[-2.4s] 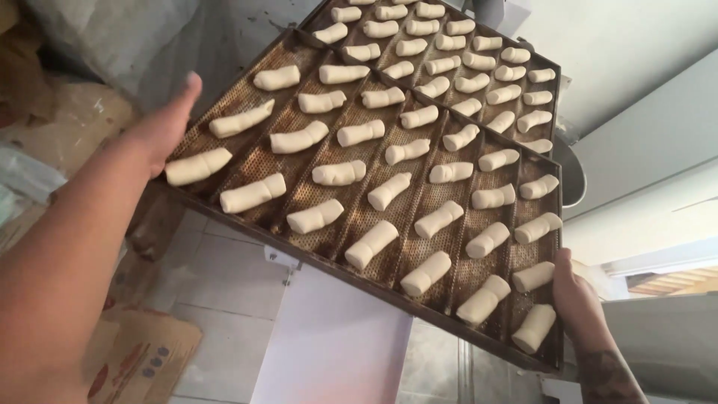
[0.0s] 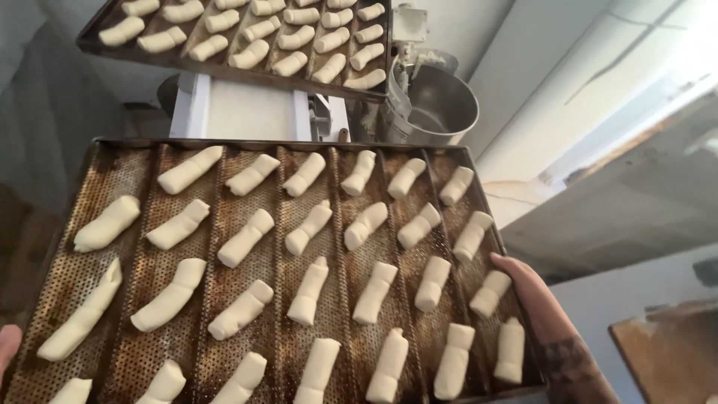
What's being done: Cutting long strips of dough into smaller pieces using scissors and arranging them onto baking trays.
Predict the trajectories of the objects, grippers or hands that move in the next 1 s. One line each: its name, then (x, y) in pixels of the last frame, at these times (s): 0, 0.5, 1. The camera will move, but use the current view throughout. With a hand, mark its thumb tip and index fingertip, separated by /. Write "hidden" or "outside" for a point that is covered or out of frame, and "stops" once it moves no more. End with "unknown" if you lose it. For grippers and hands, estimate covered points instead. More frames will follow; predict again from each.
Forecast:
perforated baking tray with dough pieces: (305, 281) (338, 249) (354, 197)
right hand: (486, 254)/(477, 261) (527, 233)/(502, 248) (544, 183)/(515, 198)

